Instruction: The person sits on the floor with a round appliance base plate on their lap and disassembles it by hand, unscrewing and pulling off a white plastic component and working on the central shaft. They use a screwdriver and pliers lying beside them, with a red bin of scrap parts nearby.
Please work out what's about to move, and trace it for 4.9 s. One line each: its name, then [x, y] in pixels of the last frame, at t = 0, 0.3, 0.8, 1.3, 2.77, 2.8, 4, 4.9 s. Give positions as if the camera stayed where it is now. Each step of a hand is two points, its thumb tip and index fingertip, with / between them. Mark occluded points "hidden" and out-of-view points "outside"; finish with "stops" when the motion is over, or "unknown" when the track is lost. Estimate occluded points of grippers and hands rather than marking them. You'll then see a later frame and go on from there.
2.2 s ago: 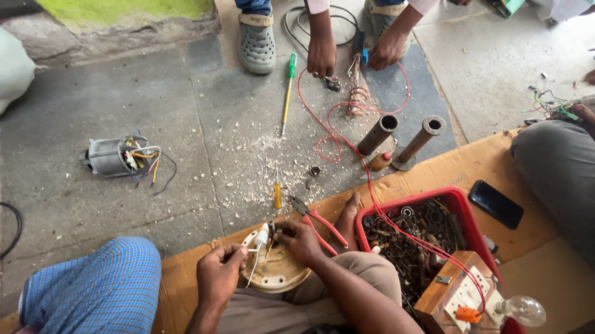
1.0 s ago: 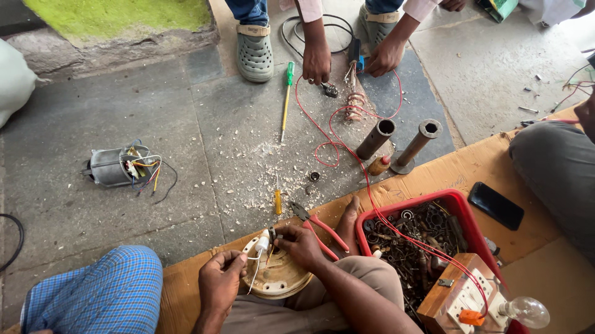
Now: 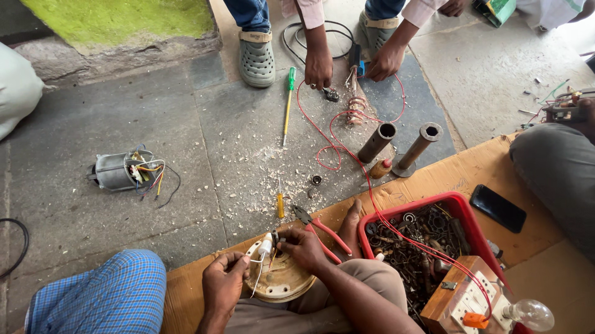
left hand: [246, 258]/[247, 258] [244, 257]/[245, 257] [244, 258]/[245, 258] [244, 259]/[244, 259] [234, 277]/[232, 278] [235, 279]/[233, 279] [244, 286]/[237, 285] [242, 283]/[236, 282]
right hand: [275, 242]/[271, 234] [274, 242]/[271, 233] [272, 242]/[269, 233] [273, 242]/[270, 233] [295, 236]/[297, 229] [300, 234]/[302, 228] [314, 252]/[322, 229] [310, 249]/[319, 228]

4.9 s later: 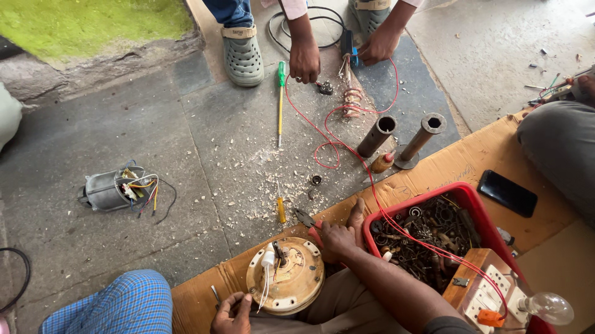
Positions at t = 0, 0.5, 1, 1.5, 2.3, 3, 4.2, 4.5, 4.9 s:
right hand: [314, 247]/[323, 225] [311, 242]/[322, 224] [304, 232]/[321, 223] [310, 243]/[321, 222] [305, 231]/[321, 222] [303, 228]/[321, 222] [306, 235]/[320, 222] [308, 241]/[321, 221] [306, 236]/[321, 222]

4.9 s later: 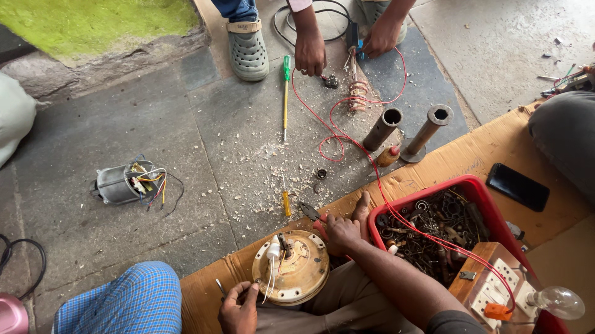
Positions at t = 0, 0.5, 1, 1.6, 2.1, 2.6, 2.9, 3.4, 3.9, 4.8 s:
red test wire with orange plug: [377, 178] [377, 178] [377, 178] [377, 178] [377, 178] [377, 178] [377, 178] [516, 221] outside [310, 100]
right hand: [312, 230]/[328, 217] [313, 227]/[328, 217] [313, 227]/[328, 217] [314, 225]/[329, 216] [311, 225]/[327, 217] [313, 227]/[324, 217] [402, 242]/[399, 231] outside/[548, 327] [578, 300]/[586, 294] [306, 103]/[322, 63]

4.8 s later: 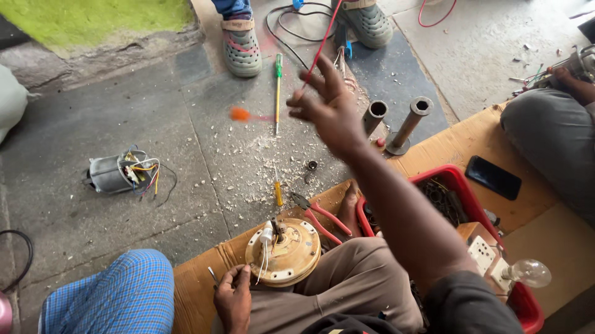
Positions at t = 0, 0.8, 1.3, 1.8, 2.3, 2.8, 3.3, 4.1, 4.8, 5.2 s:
red test wire with orange plug: [305, 85] [313, 148] stops
left hand: [247, 264]/[246, 264] [263, 239]/[263, 238] [274, 279]/[270, 271] [261, 248]/[260, 244] [255, 243]/[259, 238] [257, 244]/[259, 239] [291, 247]/[291, 242] [296, 249]/[298, 245] [298, 242]/[290, 237] [301, 241]/[289, 240]
right hand: [300, 93]/[315, 57] [304, 223]/[300, 218] [285, 254]/[273, 248] [293, 241]/[288, 235] [287, 250]/[282, 240] [280, 241]/[278, 231] [304, 243]/[307, 241] [305, 249]/[303, 244] [298, 240]/[302, 235] [307, 251]/[302, 242]

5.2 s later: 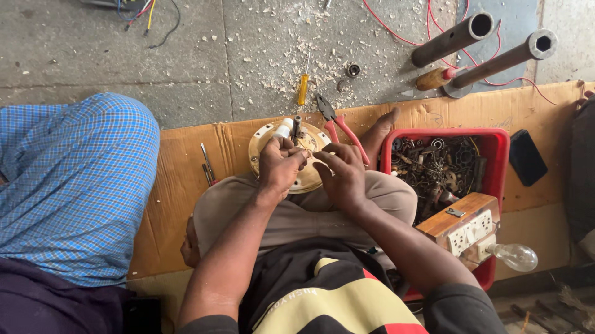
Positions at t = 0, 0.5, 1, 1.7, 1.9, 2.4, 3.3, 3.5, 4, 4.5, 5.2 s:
left hand: [309, 149]/[295, 143] [306, 147]/[291, 141] [306, 150]/[293, 144] [300, 151]/[304, 144] [298, 148]/[305, 141] [297, 137]/[300, 128] [282, 102]/[280, 103] [269, 133]/[267, 132] [261, 156]/[255, 155] [296, 153]/[293, 147] [294, 153]/[294, 147]
right hand: [314, 163]/[314, 152] [310, 148]/[308, 150] [308, 154]/[311, 147] [309, 156]/[310, 149] [302, 147]/[304, 144] [304, 122]/[302, 131] [294, 149]/[294, 140] [279, 157]/[290, 151] [308, 149]/[310, 144] [302, 155]/[303, 148] [301, 157]/[304, 150]

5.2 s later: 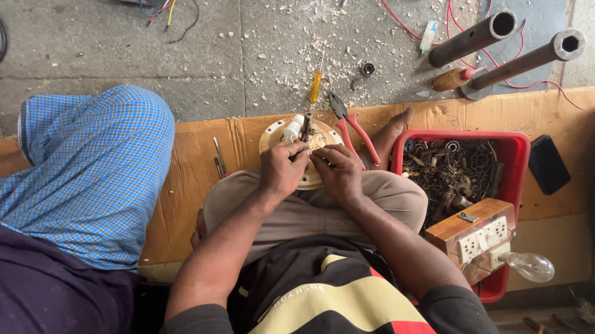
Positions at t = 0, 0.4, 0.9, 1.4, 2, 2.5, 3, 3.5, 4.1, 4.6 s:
left hand: [307, 151]/[307, 145] [308, 149]/[309, 140] [315, 142]/[308, 142] [313, 140]/[298, 130] [317, 139]/[304, 135] [310, 140]/[299, 138] [306, 139]/[296, 139] [305, 135]/[296, 134] [303, 132]/[296, 128] [302, 138]/[294, 138]
right hand: [313, 155]/[316, 148] [317, 154]/[313, 149] [315, 140]/[329, 129] [328, 142]/[328, 136] [318, 143]/[319, 136] [311, 146]/[322, 133] [308, 142]/[314, 141] [313, 142]/[324, 128] [300, 136]/[306, 135] [307, 144]/[314, 141]

